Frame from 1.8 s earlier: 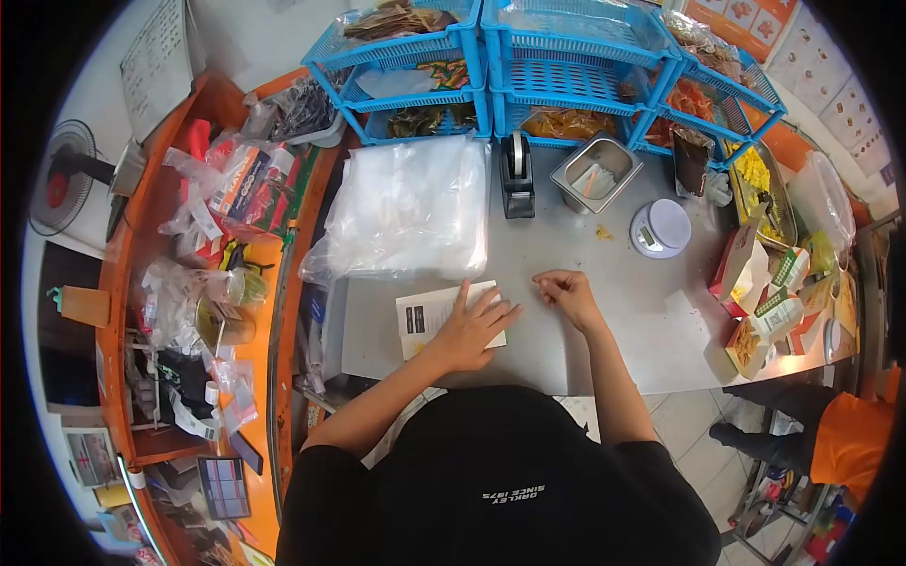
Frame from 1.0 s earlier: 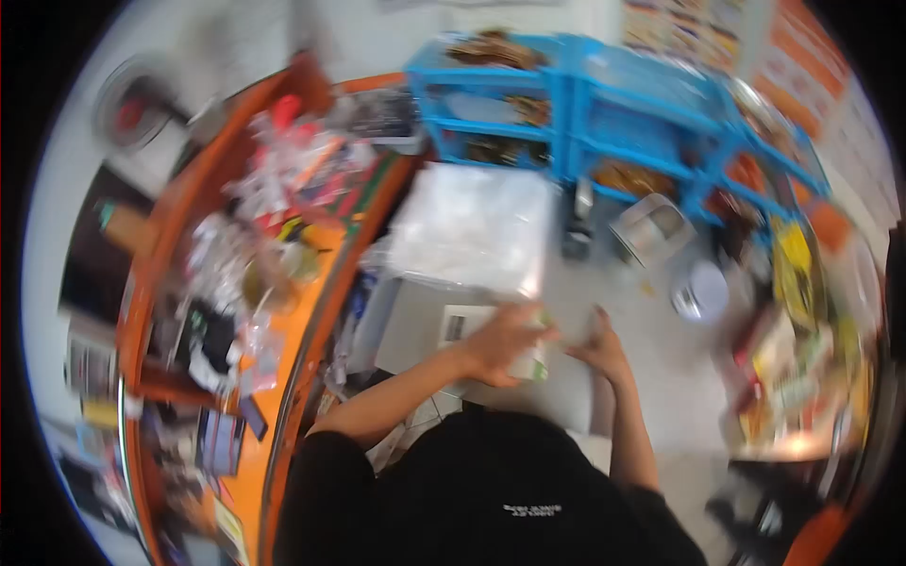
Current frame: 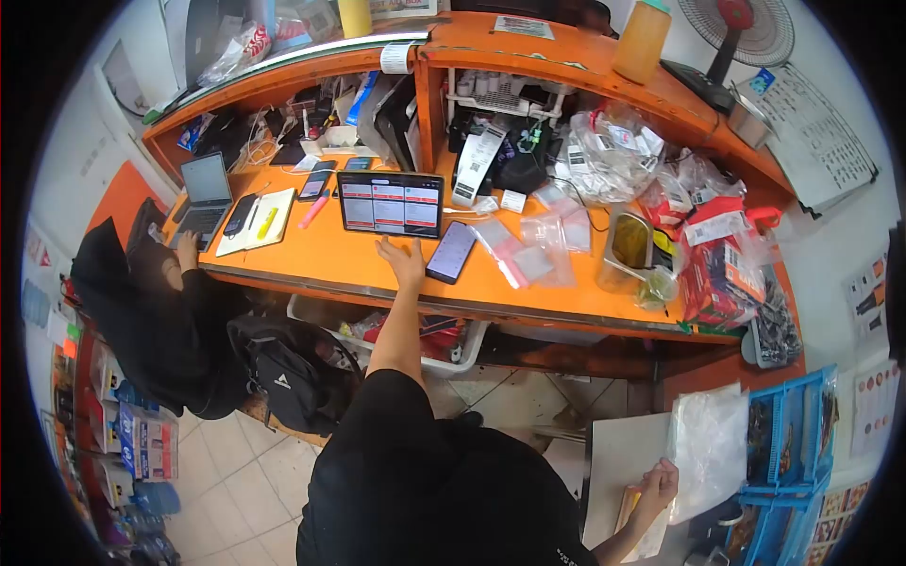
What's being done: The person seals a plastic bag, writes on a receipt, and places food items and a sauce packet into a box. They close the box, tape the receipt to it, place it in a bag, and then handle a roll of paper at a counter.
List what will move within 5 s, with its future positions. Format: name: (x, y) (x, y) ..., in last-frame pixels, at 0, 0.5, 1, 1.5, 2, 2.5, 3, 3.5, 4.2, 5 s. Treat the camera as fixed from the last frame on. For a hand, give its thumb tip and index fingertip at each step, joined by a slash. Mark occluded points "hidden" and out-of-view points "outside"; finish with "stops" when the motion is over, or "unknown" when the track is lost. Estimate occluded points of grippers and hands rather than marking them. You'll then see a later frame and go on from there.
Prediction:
white and yellow food box: (644, 524) (644, 524) (644, 524) (644, 524) outside stops
large clear plastic bag: (711, 450) (711, 450) (711, 450) (711, 450) (711, 450) (707, 447) (729, 456) (738, 497) (708, 483) (681, 497)
left hand: (416, 236)/(388, 232) (430, 237)/(409, 224) (434, 238)/(411, 219) (629, 430)/(648, 400) (635, 553)/(667, 540) (642, 494)/(654, 483) (688, 448)/(700, 433) (757, 492)/(758, 494) (730, 415)/(732, 419) (667, 527)/(661, 520)
right hand: (659, 462)/(661, 457) (636, 426)/(638, 421) (638, 440)/(641, 434) (671, 538)/(666, 540) (700, 529)/(704, 528) (702, 451)/(709, 458) (769, 444)/(764, 452) (767, 500)/(765, 490) (691, 540)/(699, 529) (688, 505)/(684, 505)

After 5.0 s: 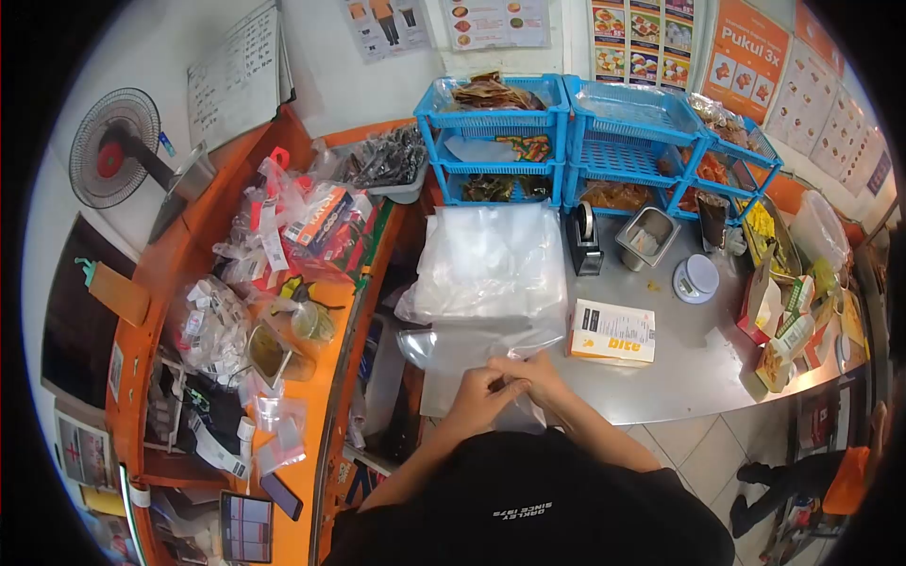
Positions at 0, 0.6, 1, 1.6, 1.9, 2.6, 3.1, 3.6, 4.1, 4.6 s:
large clear plastic bag: (484, 361) (492, 365) (457, 358) (535, 359) (480, 367) (520, 369) (495, 385) (496, 374) (501, 372) (506, 370)
left hand: (520, 379)/(509, 387) (490, 369)/(481, 378) (396, 337)/(404, 336) (447, 395)/(453, 400) (400, 346)/(410, 340) (511, 367)/(507, 351) (458, 368)/(454, 359) (500, 400)/(502, 365) (492, 407)/(488, 353) (505, 397)/(495, 347)
right hand: (495, 353)/(501, 351) (507, 356)/(501, 358) (516, 379)/(518, 378) (611, 305)/(612, 300) (576, 370)/(568, 370) (557, 310)/(553, 313) (544, 380)/(548, 356) (535, 398)/(537, 356) (546, 399)/(538, 349) (611, 361)/(629, 297)

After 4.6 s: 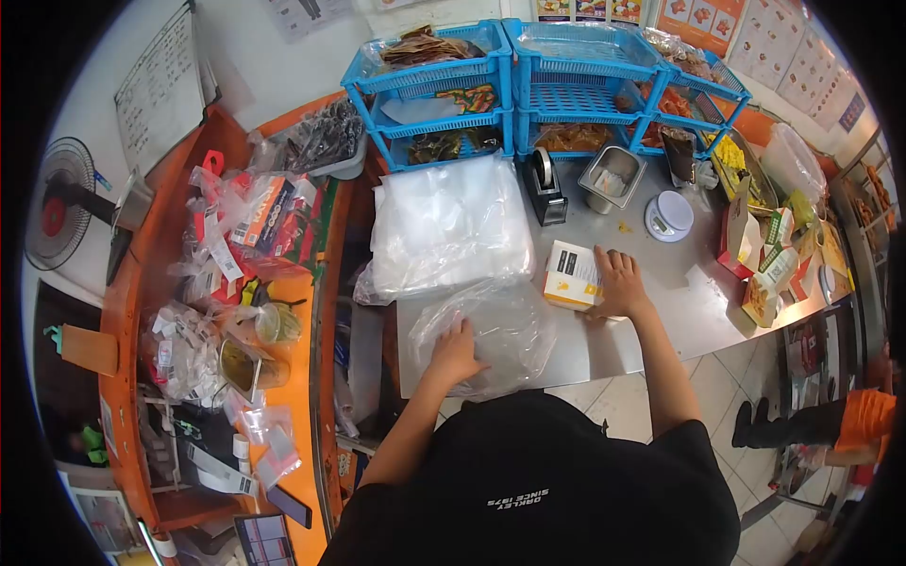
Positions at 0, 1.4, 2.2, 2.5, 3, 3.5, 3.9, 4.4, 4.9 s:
large clear plastic bag: (481, 337) (479, 333) (479, 333) (479, 333) (479, 333) (479, 333) (479, 333) (479, 333) (463, 343)
small thin clear plastic sheet: (418, 109) (426, 106) (448, 143) (466, 229) (374, 245) (423, 114) (369, 226) (383, 197) hidden
left hand: (486, 366)/(466, 315) (467, 107)/(453, 117) (447, 171)/(441, 172) (465, 256)/(458, 250) (344, 304)/(347, 303) (332, 321)/(339, 322) (366, 269)/(334, 251) (360, 289)/(370, 297) (377, 352)/(378, 358)
right hand: (590, 313)/(601, 243) (633, 241)/(631, 246) (547, 212)/(548, 208) (462, 234)/(463, 238) (407, 197)/(402, 189) (434, 105)/(430, 104) (374, 221)/(359, 217) (410, 137)/(403, 138) (459, 91)/(477, 85)

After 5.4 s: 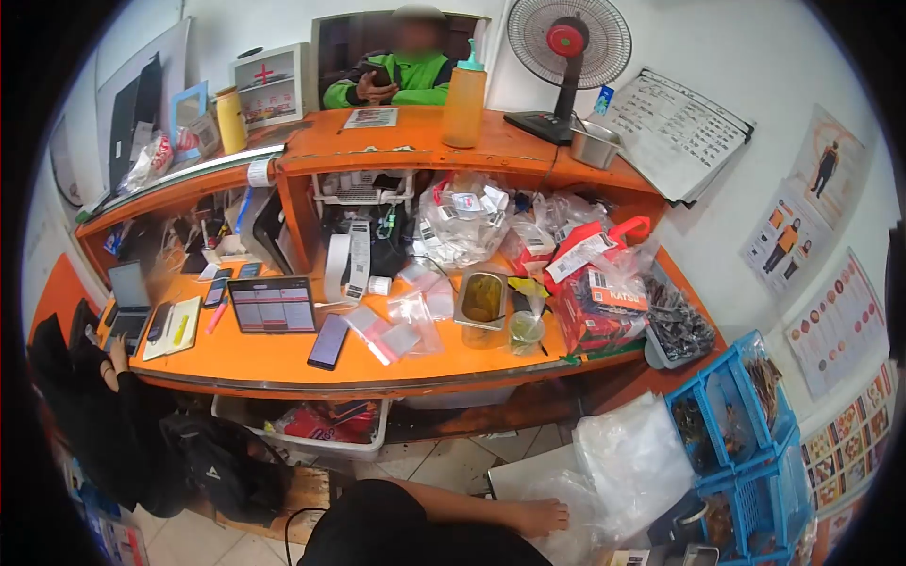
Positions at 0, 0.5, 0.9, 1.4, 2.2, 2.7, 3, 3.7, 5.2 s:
white and yellow food box: (630, 558) (628, 548) (573, 512) (567, 510) (582, 509) (550, 508) (558, 507) (560, 509) (543, 524)
large clear plastic bag: (560, 511) (564, 511) (528, 486) (520, 485) (536, 512) (543, 503) (548, 508) (554, 515) (592, 514)

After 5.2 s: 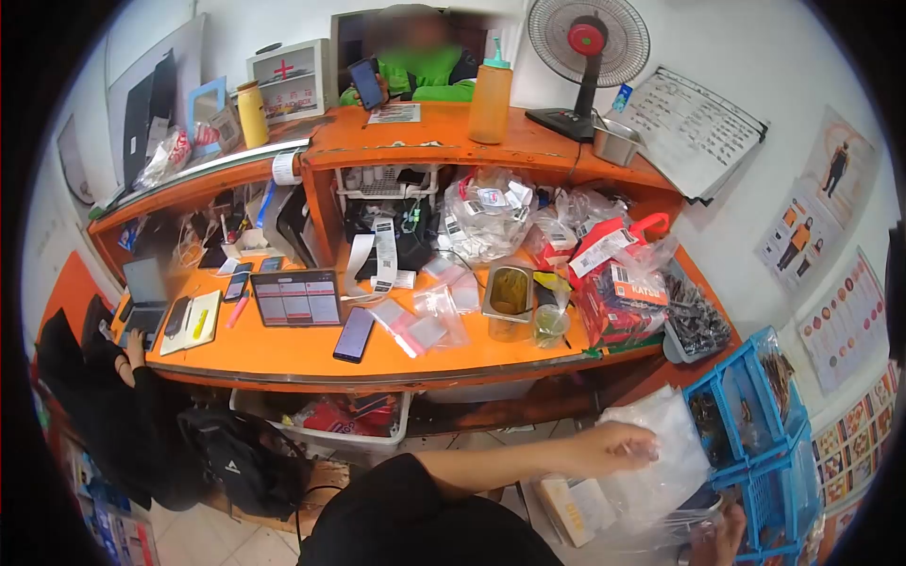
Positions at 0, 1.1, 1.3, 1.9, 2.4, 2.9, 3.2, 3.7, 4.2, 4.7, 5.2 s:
white and yellow food box: (578, 508) hidden hidden hidden hidden hidden hidden (553, 468) (577, 405) (421, 335) (408, 318)
large clear plastic bag: (616, 502) hidden hidden hidden (586, 460) (576, 468) (585, 464) (598, 472) (608, 413) (404, 295) (395, 274)

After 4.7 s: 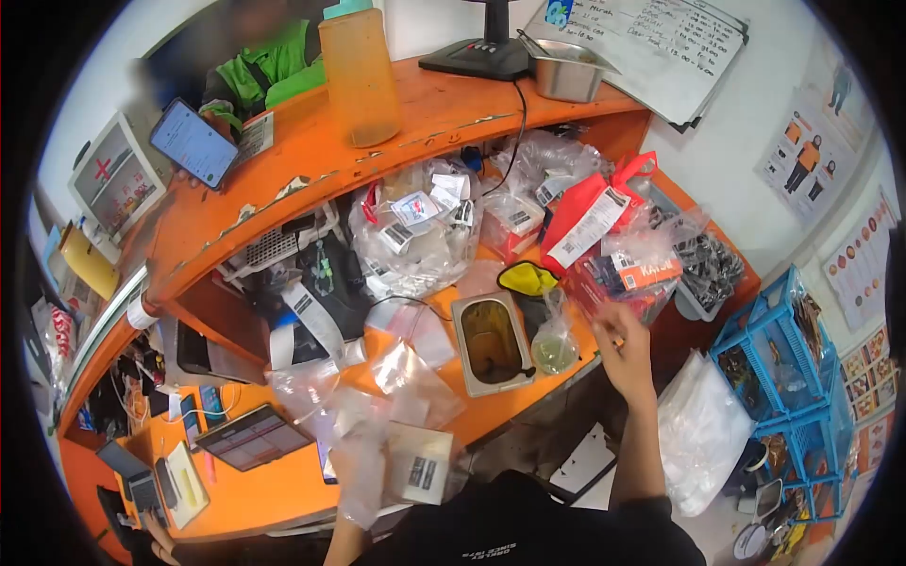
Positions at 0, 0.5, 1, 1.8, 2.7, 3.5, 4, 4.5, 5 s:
white and yellow food box: (411, 464) (386, 418) (379, 433) (380, 426) (383, 427) (383, 414) (389, 406) (399, 414) (402, 408)
large clear plastic bag: (365, 441) (337, 405) (325, 425) (326, 414) (331, 416) (333, 399) (345, 385) (340, 400) (342, 389)
bagged orange Katsu box: (641, 266) (641, 266) (641, 266) (641, 266) (641, 266) (641, 266) (641, 266) (641, 266) (656, 283)
left hand: (380, 429)/(382, 419) (356, 388)/(351, 396) (336, 414)/(332, 422) (315, 379)/(307, 374) (290, 334)/(293, 319) (355, 389)/(345, 386) (364, 373)/(353, 375) (368, 386)/(356, 393) (373, 377)/(360, 382)
right hand: (599, 323)/(601, 309) (565, 183)/(565, 170) (569, 180)/(556, 179) (565, 183)/(548, 177) (564, 184)/(549, 177) (576, 140)/(569, 132) (630, 167)/(628, 170) (623, 206)/(629, 194) (697, 261)/(685, 273)

